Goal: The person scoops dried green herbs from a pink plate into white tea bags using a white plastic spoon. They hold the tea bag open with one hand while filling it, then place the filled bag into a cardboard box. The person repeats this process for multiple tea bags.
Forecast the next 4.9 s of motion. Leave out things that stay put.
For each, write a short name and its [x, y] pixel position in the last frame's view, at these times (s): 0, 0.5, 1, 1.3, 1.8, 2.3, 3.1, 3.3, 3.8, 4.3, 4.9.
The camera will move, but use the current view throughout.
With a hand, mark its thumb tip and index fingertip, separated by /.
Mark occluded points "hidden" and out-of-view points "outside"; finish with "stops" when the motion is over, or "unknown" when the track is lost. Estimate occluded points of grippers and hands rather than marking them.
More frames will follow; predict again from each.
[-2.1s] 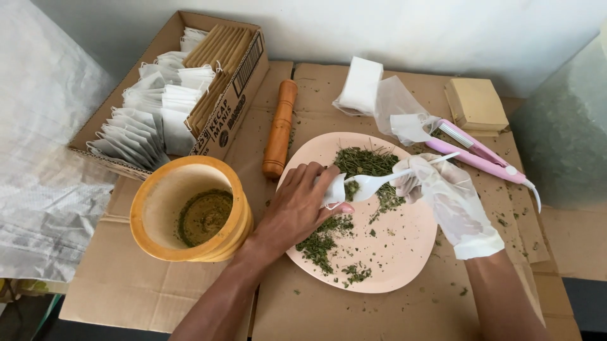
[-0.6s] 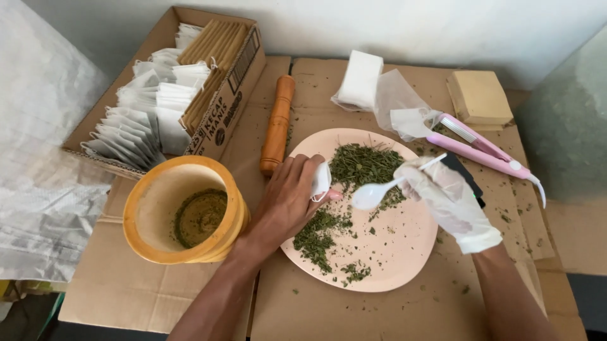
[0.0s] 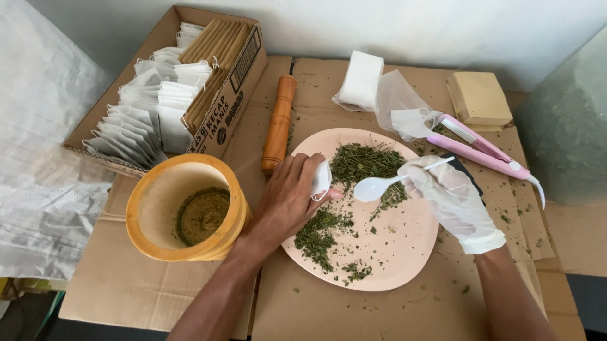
white plastic spoon: [395, 180] [371, 189] [373, 181] [366, 179] [351, 181] [372, 170] [420, 182] [427, 179] [422, 181] [380, 182] [334, 211]
white drawstring tea bag: [322, 179] [321, 178] [320, 178] [311, 173] [302, 166] [301, 164] [303, 166] [303, 166] [302, 166] [299, 163] [297, 159]
left hand: [340, 192]/[322, 158] [338, 192]/[321, 158] [336, 192]/[320, 159] [330, 182]/[310, 152] [323, 172]/[298, 146] [322, 172]/[298, 146] [323, 174]/[299, 144] [323, 174]/[300, 144] [322, 173]/[299, 145] [320, 169]/[294, 146] [318, 163]/[291, 141]
right hand: [410, 169]/[403, 170] [386, 182]/[378, 183] [384, 173]/[379, 174] [379, 188]/[371, 177] [360, 191]/[351, 178] [385, 178]/[379, 165] [446, 182]/[434, 176] [448, 178]/[435, 174] [443, 180]/[430, 178] [400, 184]/[392, 175] [349, 203]/[341, 199]

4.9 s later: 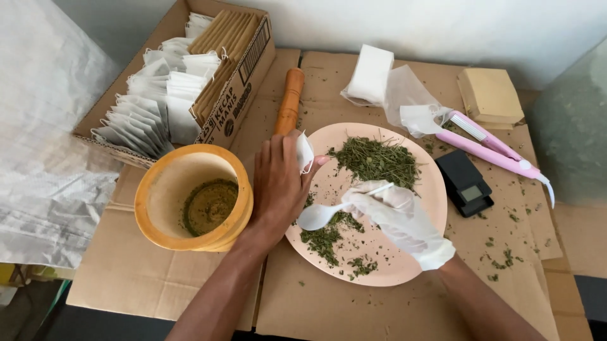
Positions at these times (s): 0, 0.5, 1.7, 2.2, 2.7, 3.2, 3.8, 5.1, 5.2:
white plastic spoon: [340, 207] [384, 200] [394, 188] [388, 200] [383, 184] [378, 176] [383, 180] [393, 177] [387, 185]
white drawstring tea bag: [304, 152] [304, 154] [321, 168] stops
left hand: [326, 157]/[298, 135] [327, 158]/[298, 138] [340, 179]/[323, 146] stops
right hand: [356, 199]/[347, 195] [403, 198]/[391, 191] [407, 188]/[403, 176] [410, 193]/[398, 200] [403, 184]/[394, 174] [411, 182]/[396, 175] [401, 188]/[392, 176] [407, 173]/[403, 164] [403, 184]/[397, 175]

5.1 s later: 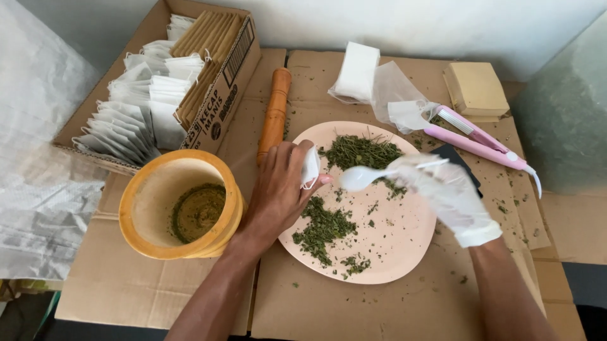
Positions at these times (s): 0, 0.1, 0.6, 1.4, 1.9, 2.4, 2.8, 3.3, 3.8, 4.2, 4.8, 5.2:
white plastic spoon: [383, 172] [378, 181] [360, 184] [386, 198] [380, 189] [376, 162] [345, 158] [374, 181] [360, 202] [396, 162] [346, 166] [393, 162]
white drawstring tea bag: [310, 167] [311, 167] [314, 168] [312, 168] [313, 172] [329, 183] [321, 178] [316, 172] [315, 175] [322, 182] [323, 181] [319, 178]
left hand: [330, 176]/[311, 144] [330, 177]/[312, 144] [334, 179]/[314, 147] [330, 176]/[313, 148] [329, 180]/[316, 149] [349, 199]/[334, 164] [340, 188]/[323, 157] [334, 180]/[314, 155] [332, 182]/[316, 156] [339, 195]/[324, 161] [340, 195]/[325, 161] [336, 189]/[322, 161]
right hand: [397, 168]/[392, 159] [393, 179]/[386, 170] [375, 186]/[369, 176] [405, 189]/[392, 183] [408, 178]/[394, 178] [396, 147]/[382, 147] [334, 169]/[325, 172] [389, 173]/[379, 169] [375, 183]/[365, 190] [426, 151]/[411, 149] [343, 169]/[334, 192] [412, 146]/[399, 151]

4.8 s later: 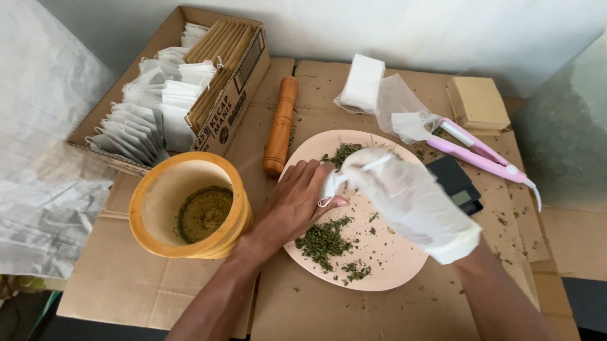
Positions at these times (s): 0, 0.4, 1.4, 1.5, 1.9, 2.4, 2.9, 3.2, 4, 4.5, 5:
white plastic spoon: [353, 173] [399, 171] [393, 184] [402, 170] [358, 158] [352, 160] [383, 154] [392, 186] [374, 192] [361, 167] [371, 168]
right hand: [350, 175]/[340, 198] [418, 156]/[405, 160] [415, 165]/[404, 171] [423, 159]/[412, 164] [364, 140]/[358, 148] [351, 164]/[344, 162] [401, 137]/[387, 139] [410, 169]/[397, 180] [402, 174]/[387, 179] [371, 153]/[361, 161] [390, 154]/[382, 157]

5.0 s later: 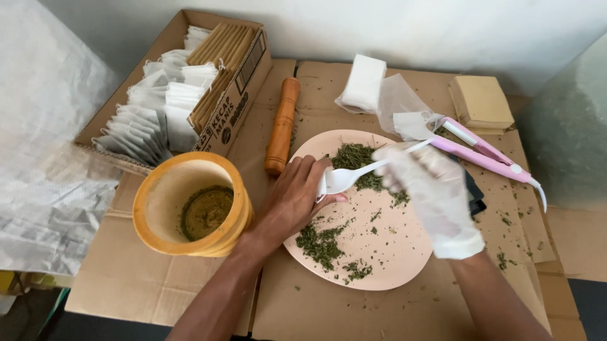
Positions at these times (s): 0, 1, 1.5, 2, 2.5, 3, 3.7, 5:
white plastic spoon: [372, 167] [363, 218] [386, 223] [405, 215] [365, 190] [378, 163] [384, 156] [372, 233]
white drawstring tea bag: [322, 185] [319, 182] [320, 182] [321, 180] [321, 182] [326, 189] [325, 187] [351, 191]
left hand: [344, 200]/[331, 164] [340, 195]/[325, 160] [343, 195]/[326, 160] [343, 195]/[324, 157] [343, 195]/[326, 160] [349, 203]/[334, 166] [346, 199]/[332, 164] [345, 188]/[341, 180]
right hand: [390, 153]/[382, 156] [384, 197]/[373, 199] [409, 201]/[397, 208] [418, 191]/[412, 197] [381, 170]/[376, 177] [400, 143]/[394, 147] [408, 136]/[395, 139] [391, 185]/[400, 166]

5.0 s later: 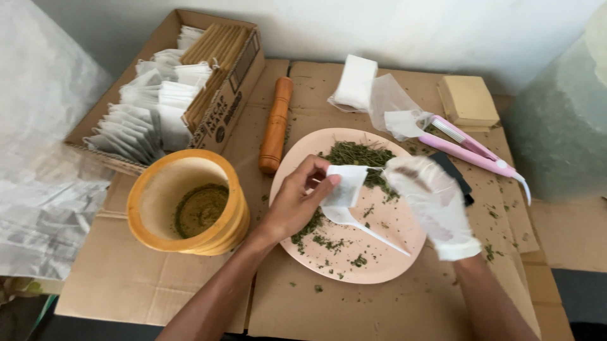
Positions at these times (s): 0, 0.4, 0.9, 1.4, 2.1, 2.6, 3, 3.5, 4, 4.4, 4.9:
white drawstring tea bag: [344, 186] [344, 181] [347, 182] [364, 190] [360, 192] [362, 194] [362, 193] [361, 194] [369, 219] [361, 210] [444, 164]
left hand: [338, 182]/[334, 175] [334, 176]/[331, 171] [337, 178]/[335, 172] [350, 194]/[347, 176] [351, 191]/[351, 187] [350, 192]/[352, 188] [350, 195]/[352, 191] [348, 195]/[349, 194] [353, 205]/[357, 204] [351, 195]/[350, 197] [352, 199]/[359, 198]
right hand: [382, 179]/[390, 161] [475, 186]/[473, 175] [470, 176]/[471, 165] [354, 219]/[361, 176] [362, 213]/[356, 196] [365, 213]/[359, 194] [364, 215]/[358, 195] [365, 217]/[360, 192] [353, 207]/[356, 196] [362, 234]/[351, 199] [430, 156]/[437, 146]

